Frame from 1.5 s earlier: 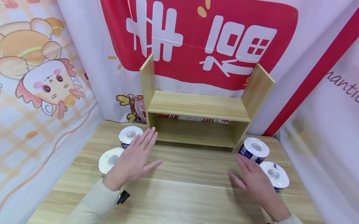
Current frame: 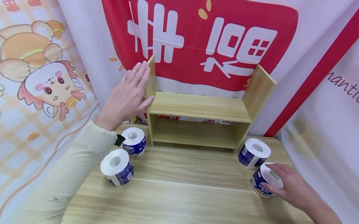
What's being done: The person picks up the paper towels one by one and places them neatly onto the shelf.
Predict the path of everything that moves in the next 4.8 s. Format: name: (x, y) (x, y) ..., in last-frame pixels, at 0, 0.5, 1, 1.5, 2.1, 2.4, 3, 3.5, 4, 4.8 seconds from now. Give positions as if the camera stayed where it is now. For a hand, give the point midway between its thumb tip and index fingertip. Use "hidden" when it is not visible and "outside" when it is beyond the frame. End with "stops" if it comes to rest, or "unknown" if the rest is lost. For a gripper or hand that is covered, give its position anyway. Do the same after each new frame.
blue-wrapped toilet paper roll: (266, 180) (266, 180) (266, 180) (266, 180) (266, 180) (266, 180) (263, 178) (261, 180) (260, 183) (253, 183)
right hand: (261, 176) (264, 178) (266, 180) (265, 182) (265, 182) (266, 181) (264, 183) (265, 184) (265, 186) (257, 185)

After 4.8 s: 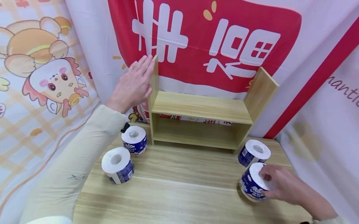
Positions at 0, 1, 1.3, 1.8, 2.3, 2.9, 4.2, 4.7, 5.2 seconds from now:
blue-wrapped toilet paper roll: (256, 182) (237, 167) (229, 162) (219, 152) (208, 141) (198, 127) (173, 99) (170, 95) (168, 95)
right hand: (258, 185) (237, 170) (230, 164) (218, 154) (208, 143) (197, 128) (170, 100) (167, 95) (163, 95)

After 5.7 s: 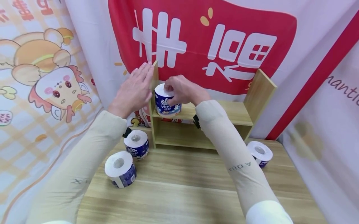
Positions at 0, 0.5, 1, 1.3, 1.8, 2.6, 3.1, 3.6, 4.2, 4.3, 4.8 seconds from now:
right hand: (162, 98) (168, 95) (189, 96) (208, 101) (238, 118) (256, 142) (257, 151) (254, 155) stops

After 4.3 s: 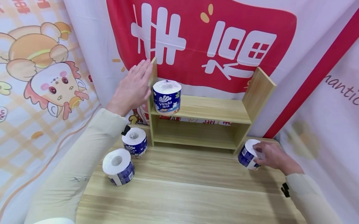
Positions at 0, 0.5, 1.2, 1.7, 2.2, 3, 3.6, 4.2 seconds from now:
blue-wrapped toilet paper roll: (252, 154) (251, 154) (253, 155) (254, 157) (255, 157) (248, 148) (244, 133) (239, 117)
right hand: (251, 154) (251, 154) (253, 155) (254, 157) (255, 156) (248, 148) (243, 132) (237, 116)

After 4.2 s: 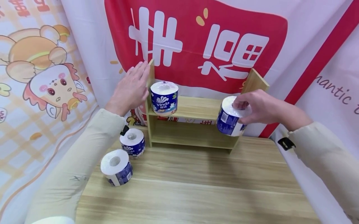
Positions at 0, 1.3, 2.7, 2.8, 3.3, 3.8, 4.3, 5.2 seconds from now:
blue-wrapped toilet paper roll: (233, 116) (234, 102) stops
right hand: (232, 115) (233, 99) (231, 100) (232, 100) (236, 95) (245, 84) (250, 85) unknown

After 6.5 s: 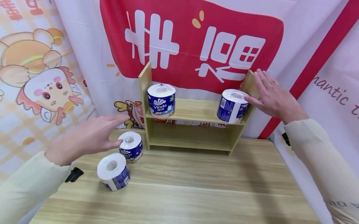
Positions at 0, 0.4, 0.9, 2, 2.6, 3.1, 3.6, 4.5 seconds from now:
blue-wrapped toilet paper roll: (114, 172) (114, 172) (114, 172) (114, 172) (114, 172) (116, 172) (118, 174) (128, 174)
left hand: (124, 130) (117, 144) (114, 161) (112, 174) (112, 175) (113, 176) (113, 177) (123, 176)

